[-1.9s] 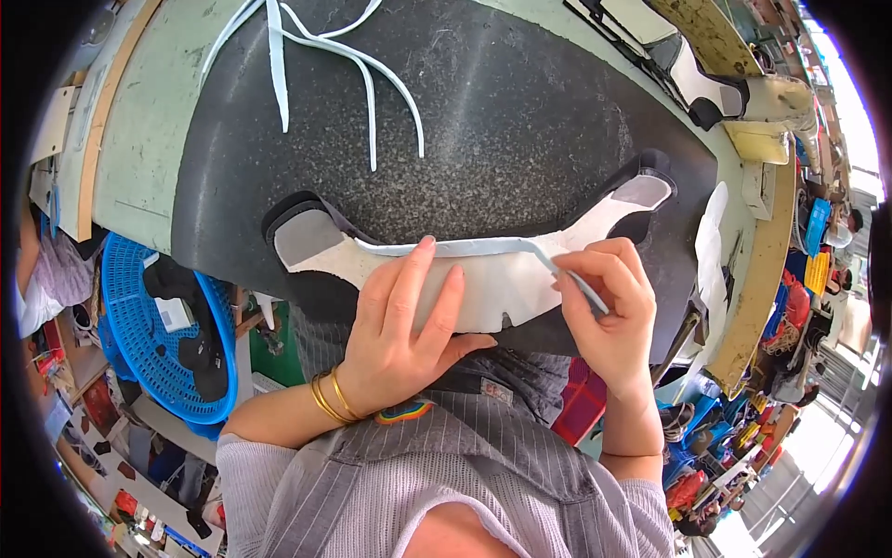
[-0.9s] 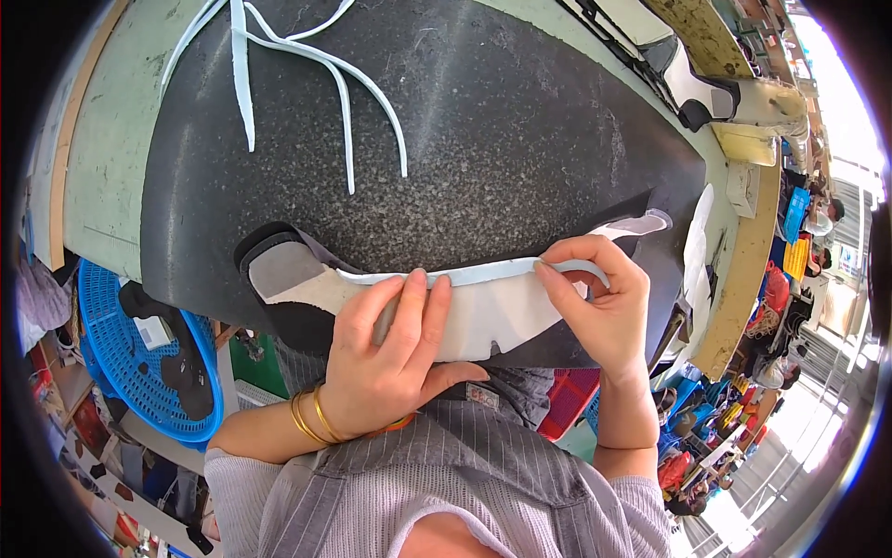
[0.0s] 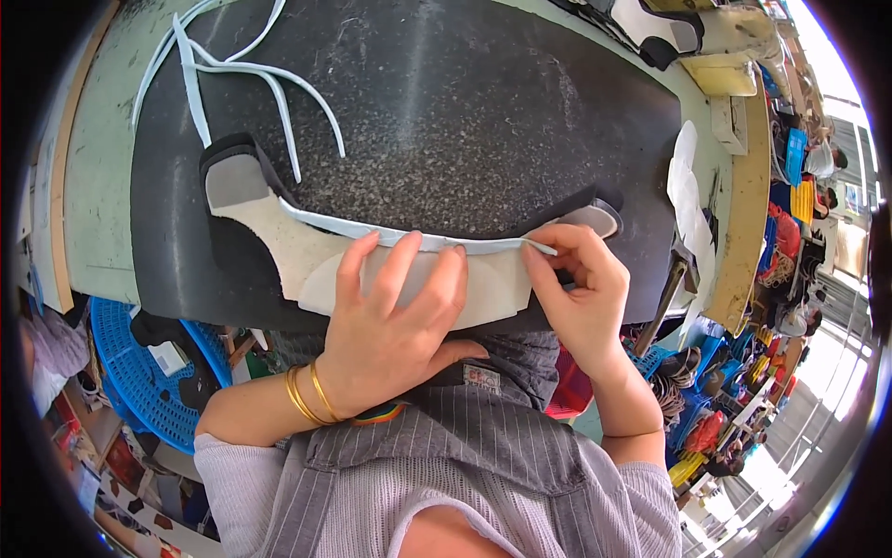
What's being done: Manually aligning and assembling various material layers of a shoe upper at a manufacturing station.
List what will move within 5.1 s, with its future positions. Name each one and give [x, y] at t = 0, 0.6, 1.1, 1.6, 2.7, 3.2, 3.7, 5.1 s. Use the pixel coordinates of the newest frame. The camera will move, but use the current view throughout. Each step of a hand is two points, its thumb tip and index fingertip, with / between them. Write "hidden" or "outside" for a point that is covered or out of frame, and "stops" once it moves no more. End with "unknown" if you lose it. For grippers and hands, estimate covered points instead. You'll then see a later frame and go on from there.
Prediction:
black and beige shoe upper: [418, 276] [408, 278] [419, 269] [446, 273] [440, 254] [436, 258] [441, 299] [430, 303]
light blue foam strip: [425, 241] [403, 245] [435, 233] [449, 247] [443, 243] [440, 245] hidden hidden
left hand: [470, 350]/[458, 263] [493, 347]/[482, 253] [425, 323]/[449, 263] [440, 342]/[461, 353] [416, 250]/[419, 213] [397, 241]/[405, 218] [403, 292]/[418, 267] [471, 345]/[477, 310]
right hand: [527, 251]/[534, 237] [534, 229]/[537, 222] [555, 175]/[586, 160] [584, 154]/[467, 191] [488, 231]/[469, 199] [485, 237]/[473, 216] [480, 303]/[473, 270] [519, 401]/[528, 407]

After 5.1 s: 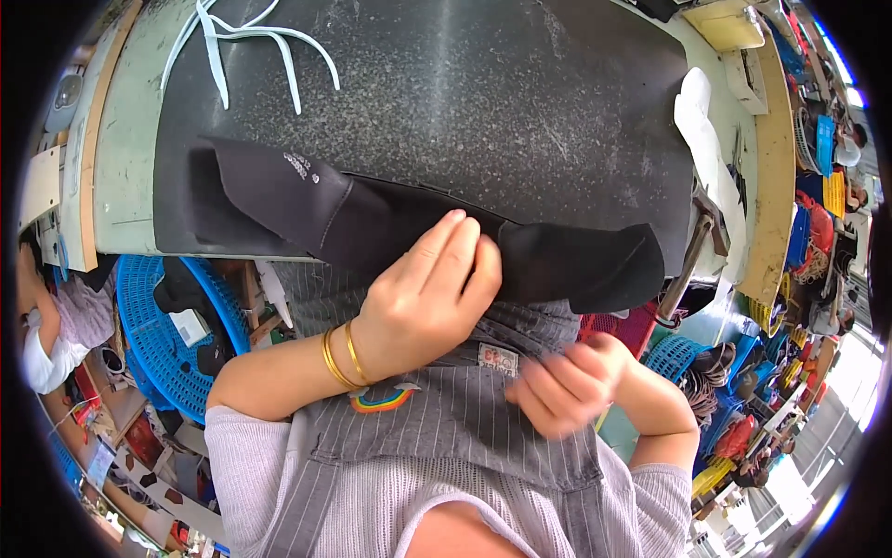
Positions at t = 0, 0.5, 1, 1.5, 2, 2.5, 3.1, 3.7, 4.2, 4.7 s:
black and beige shoe upper: [425, 237] [429, 231] [429, 225] [430, 238] [422, 244] [420, 244] [436, 241] [426, 248] [443, 240] [453, 229]
left hand: [470, 287]/[473, 244] [497, 229]/[485, 218] [523, 225]/[517, 209] [520, 275]/[541, 236] [530, 272]/[549, 226] [530, 274]/[550, 226] [527, 272]/[549, 227] [532, 276]/[571, 203] [410, 286]/[435, 258] [345, 314]/[356, 299]
right hand: [523, 354]/[531, 359] [530, 272]/[526, 233] [543, 251]/[548, 208] [586, 170]/[577, 182] [563, 186]/[577, 176] [572, 187]/[575, 178] [564, 181]/[575, 174] [580, 179]/[594, 168] [515, 313]/[512, 233] [390, 306]/[401, 226]

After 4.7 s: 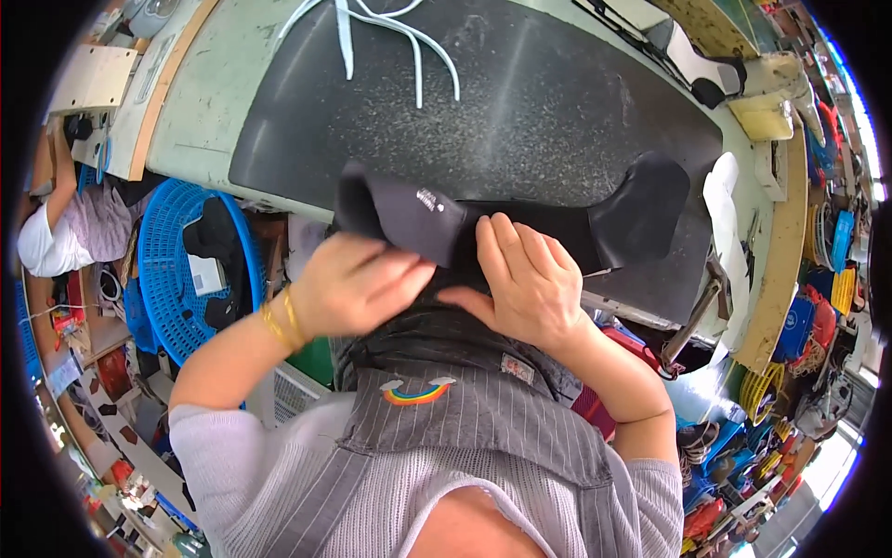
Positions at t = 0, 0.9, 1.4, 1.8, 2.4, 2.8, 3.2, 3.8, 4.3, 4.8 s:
black and beige shoe upper: [523, 234] [520, 222] [518, 221] [511, 223] [508, 231] [512, 233] [510, 232] [520, 236] [507, 230] [506, 228]
left hand: [406, 286]/[425, 272] [447, 251]/[453, 216] [433, 245]/[437, 213] [403, 220]/[416, 194] [376, 182]/[389, 159] [418, 146]/[403, 159] [412, 173]/[400, 162] [400, 158]/[397, 125] [400, 142]/[395, 105] [392, 224]/[405, 171]
right hand: [452, 287]/[481, 221] [511, 252]/[512, 231] [474, 251]/[478, 210] [456, 252]/[452, 201] [434, 262]/[423, 191] [424, 261]/[414, 185] [428, 240]/[416, 183] [431, 249]/[414, 193] [442, 263]/[407, 174] [456, 267]/[428, 229]

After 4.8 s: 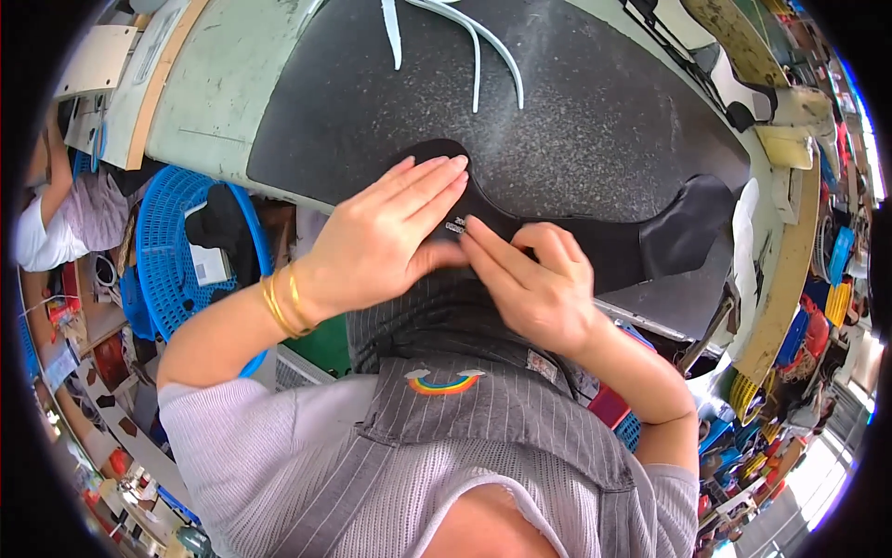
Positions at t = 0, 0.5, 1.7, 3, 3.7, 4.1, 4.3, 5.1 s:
black and beige shoe upper: [564, 251] [553, 246] [544, 255] [545, 259] [548, 260] [539, 249] [539, 248] [577, 214]
left hand: [443, 235]/[463, 179] [505, 261]/[544, 226] [582, 294]/[620, 260] [614, 308]/[651, 260] [606, 308]/[653, 254] [607, 304]/[647, 262] [542, 291]/[568, 268] [541, 237]/[543, 224]
right hand: [505, 283]/[481, 242] [579, 293]/[575, 265] [595, 304]/[647, 244] [659, 239]/[662, 232] [663, 227]/[678, 225] [647, 268]/[671, 228] [599, 316]/[633, 248] [669, 282]/[708, 260]

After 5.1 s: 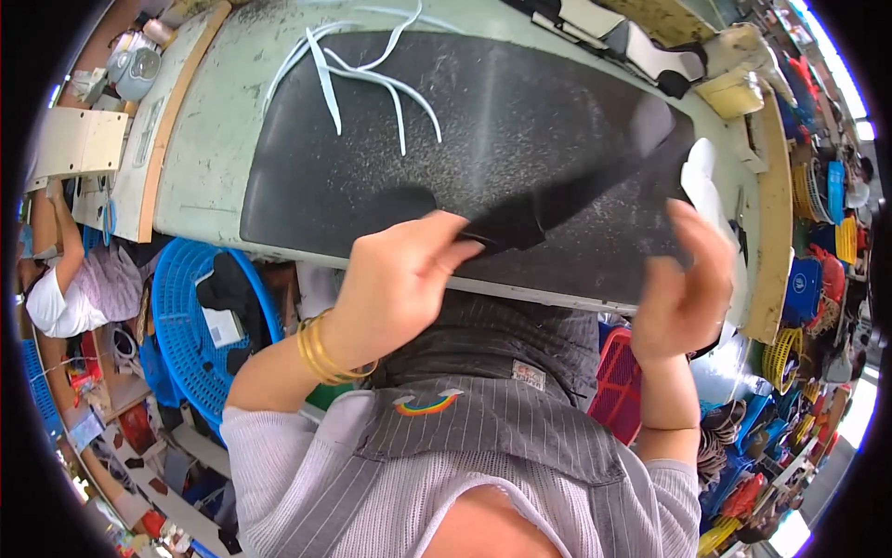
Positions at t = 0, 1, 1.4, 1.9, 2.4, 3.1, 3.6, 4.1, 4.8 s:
black and beige shoe upper: [509, 223] [230, 156] [224, 162] stops
black and beige shoe upper: [616, 36] [616, 38] [567, 35] [504, 264] [487, 252] stops
white notched heel stiffener: [700, 179] [700, 179] [700, 179] [700, 179] [687, 166] [627, 248] [489, 241] [489, 255] [495, 257]
left hand: [464, 248]/[464, 237] [270, 148]/[258, 119] [548, 39]/[565, 5] [474, 223]/[473, 207] [705, 160]/[684, 124] [606, 217]/[631, 197] [444, 234]/[438, 202] [440, 247]/[445, 220] [449, 257]/[461, 232]
right hand: [592, 257]/[617, 223] [621, 57]/[641, 42] [576, 55]/[590, 24] [581, 286]/[591, 238] [687, 202]/[703, 192] [669, 231]/[665, 188] [524, 229]/[531, 214] [525, 244]/[528, 221] [526, 245]/[532, 226]

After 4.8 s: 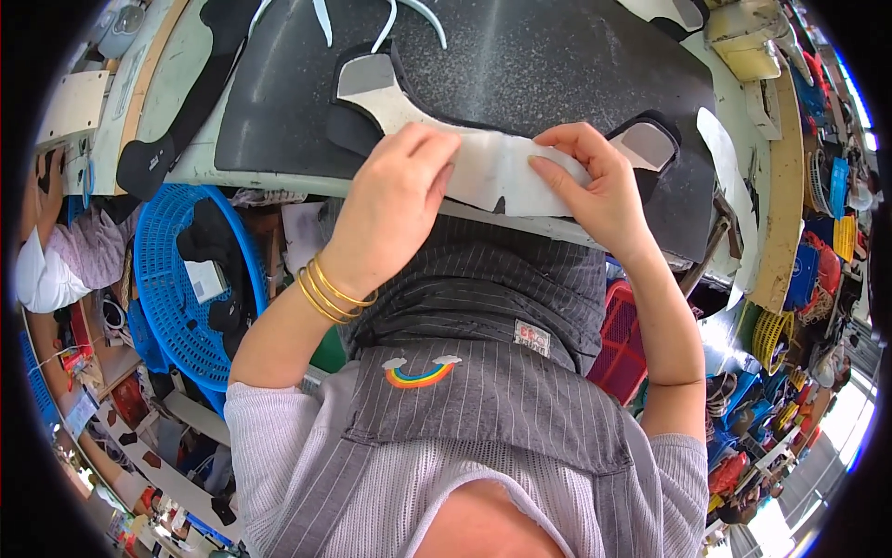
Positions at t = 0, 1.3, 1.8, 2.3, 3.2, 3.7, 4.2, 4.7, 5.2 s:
black and beige shoe upper: [488, 170] [504, 148] [506, 139] [502, 131] [503, 180] [501, 177] [509, 170] [509, 170] [498, 186]
white notched heel stiffener: [499, 173] [507, 134] [505, 124] [501, 112] [506, 166] [512, 176] [521, 169] [521, 169] [496, 200]
light blue foam strip: [421, 10] [421, 10] [421, 10] [421, 10] [421, 10] [421, 10] outside outside [454, 178]
light blue foam strip: [392, 13] [392, 13] [392, 13] [392, 13] [392, 13] [392, 13] outside outside outside
left hand: [445, 174]/[460, 144] [464, 147]/[483, 118] [467, 150]/[482, 146] [449, 134]/[459, 115] [452, 182]/[487, 164] [468, 223]/[489, 190] [444, 61]/[434, 41] outside [448, 237]/[451, 182]
right hand: [534, 163]/[541, 144] [548, 172]/[535, 125] [555, 163]/[541, 126] [552, 159]/[537, 122] [539, 200]/[527, 163] [554, 195]/[537, 164] [450, 6]/[457, 1] [697, 31]/[666, 7] [500, 173]/[491, 141]

